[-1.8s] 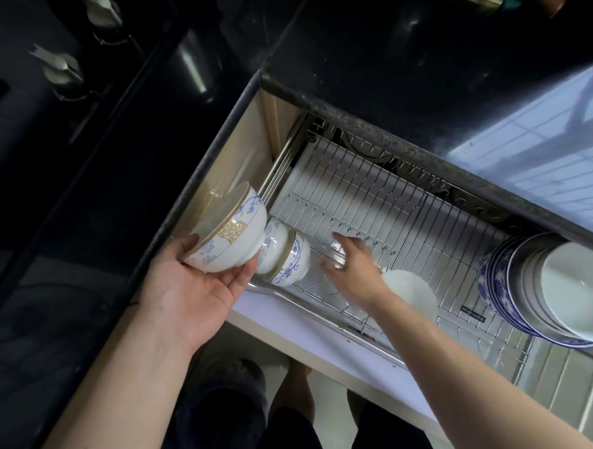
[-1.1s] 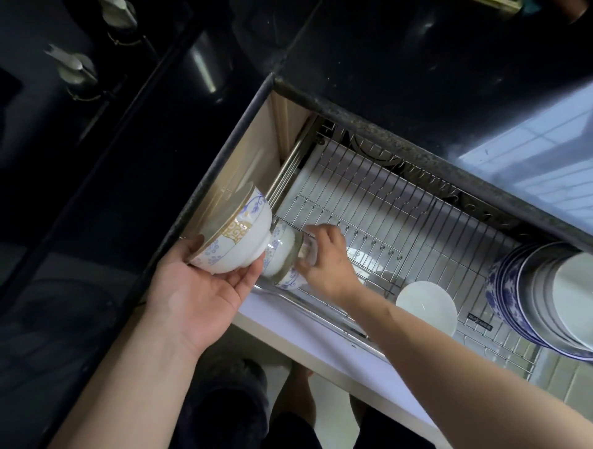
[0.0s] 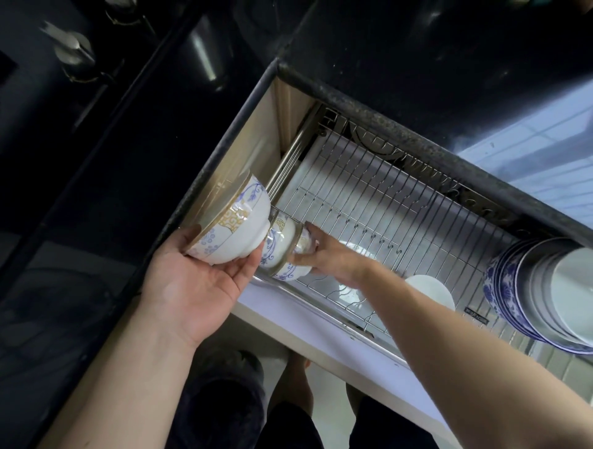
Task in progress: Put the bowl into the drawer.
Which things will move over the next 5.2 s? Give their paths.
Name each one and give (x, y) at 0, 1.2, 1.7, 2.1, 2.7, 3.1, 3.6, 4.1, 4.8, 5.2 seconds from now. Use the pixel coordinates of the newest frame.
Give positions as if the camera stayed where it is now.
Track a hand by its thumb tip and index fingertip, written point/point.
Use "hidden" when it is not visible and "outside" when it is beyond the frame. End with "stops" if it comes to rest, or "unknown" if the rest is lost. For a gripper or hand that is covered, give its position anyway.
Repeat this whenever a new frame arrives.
white bowl with blue and gold pattern: (429, 294) (417, 302) (390, 293) (371, 294) (324, 271) (324, 267) (321, 267) stops
white bowl with blue and gold pattern: (231, 221) (272, 230) (267, 230) (273, 234) (273, 234) (279, 234) (393, 259) (370, 285) (347, 282) (380, 317)
left hand: (204, 219)/(239, 212) (247, 241)/(281, 228) (242, 241)/(274, 225) (247, 233)/(280, 226) (243, 231)/(280, 228) (253, 234)/(285, 236) (355, 272)/(359, 255) (273, 255)/(278, 232) (274, 266)/(279, 255) (332, 282)/(340, 272)
right hand: (287, 256)/(302, 229) (433, 310)/(432, 298) (382, 284)/(386, 279) (363, 267)/(362, 291) (306, 234)/(321, 260) (333, 238)/(334, 255) (412, 272)/(394, 244) (359, 287)/(376, 266) (328, 279)/(347, 269) (538, 371)/(518, 359)

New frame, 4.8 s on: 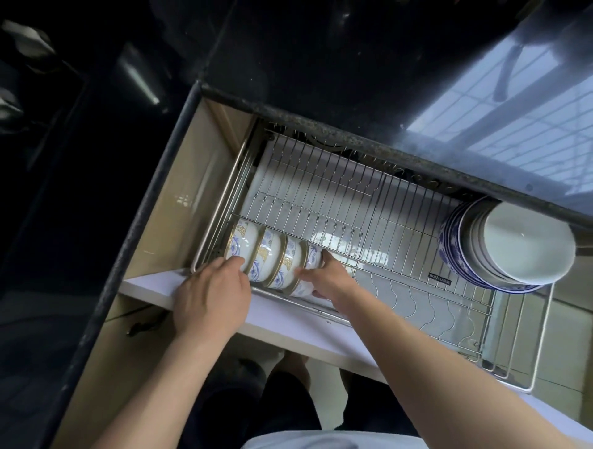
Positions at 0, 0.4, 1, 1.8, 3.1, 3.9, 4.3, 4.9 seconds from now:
left hand: (235, 269)/(241, 258) (279, 272)/(290, 262) unknown
right hand: (295, 271)/(313, 259) (472, 312)/(458, 307) unknown

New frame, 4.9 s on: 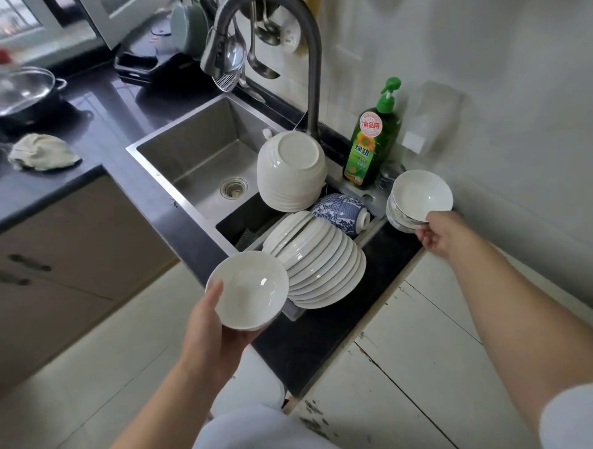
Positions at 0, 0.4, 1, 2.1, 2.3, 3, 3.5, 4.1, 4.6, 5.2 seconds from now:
white bowl with blue and gold pattern: (247, 290) (134, 325) outside hidden hidden outside outside outside outside outside
white bowl with blue and gold pattern: (422, 196) (300, 296) outside outside outside outside outside outside stops
left hand: (225, 280)/(241, 274) (127, 313)/(151, 294) outside unknown
right hand: (430, 229)/(419, 221) (309, 319)/(299, 296) outside outside outside outside outside outside outside outside

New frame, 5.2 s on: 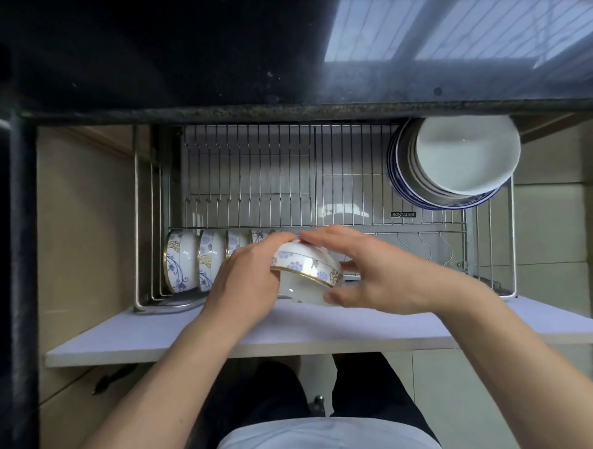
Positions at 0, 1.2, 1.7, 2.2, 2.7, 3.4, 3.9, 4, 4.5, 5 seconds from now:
white bowl with blue and gold pattern: (307, 270) (316, 255) (313, 256) (319, 265) (315, 265) hidden hidden hidden hidden hidden
left hand: (264, 267)/(299, 232) (232, 284)/(235, 270) (234, 282)/(237, 271) (220, 311)/(230, 305) (219, 314)/(226, 322) unknown
right hand: (322, 297)/(299, 232) (302, 269)/(321, 233) (302, 276)/(314, 240) (335, 289)/(320, 246) (336, 272)/(318, 228) unknown

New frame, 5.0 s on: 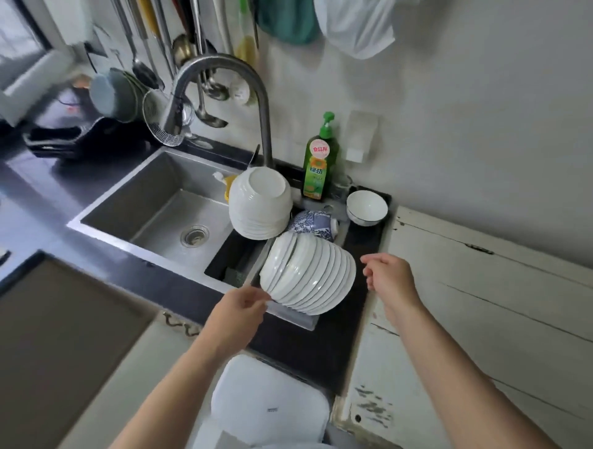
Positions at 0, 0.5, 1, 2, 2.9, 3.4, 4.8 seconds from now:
white bowl with blue and gold pattern: (367, 207) (368, 205) (375, 204) (182, 448) hidden hidden hidden
left hand: (262, 298)/(274, 298) (267, 283)/(278, 278) (278, 300)/(287, 295) outside/(171, 435) unknown
right hand: (375, 267)/(361, 261) (368, 218)/(363, 222) (379, 230)/(368, 228) (204, 443)/(201, 446) unknown

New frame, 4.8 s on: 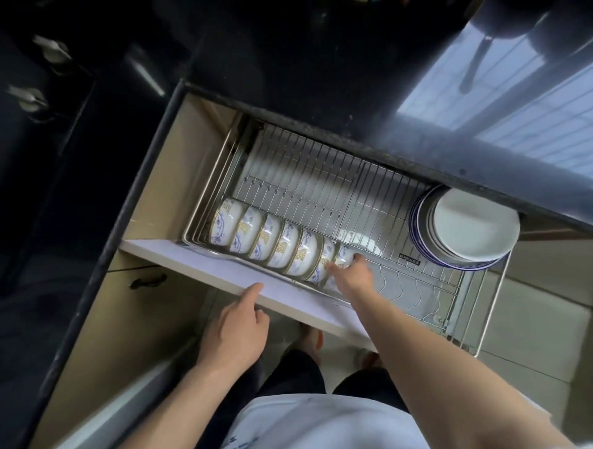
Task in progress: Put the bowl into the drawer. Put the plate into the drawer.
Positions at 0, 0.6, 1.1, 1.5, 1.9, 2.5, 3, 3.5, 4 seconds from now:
white bowl with blue and gold pattern: (342, 268) (365, 290) hidden hidden hidden hidden hidden hidden hidden
left hand: (257, 307)/(260, 277) (337, 285)/(343, 272) outside outside outside outside outside outside outside
right hand: (327, 262)/(351, 257) (453, 322)/(450, 315) outside unknown

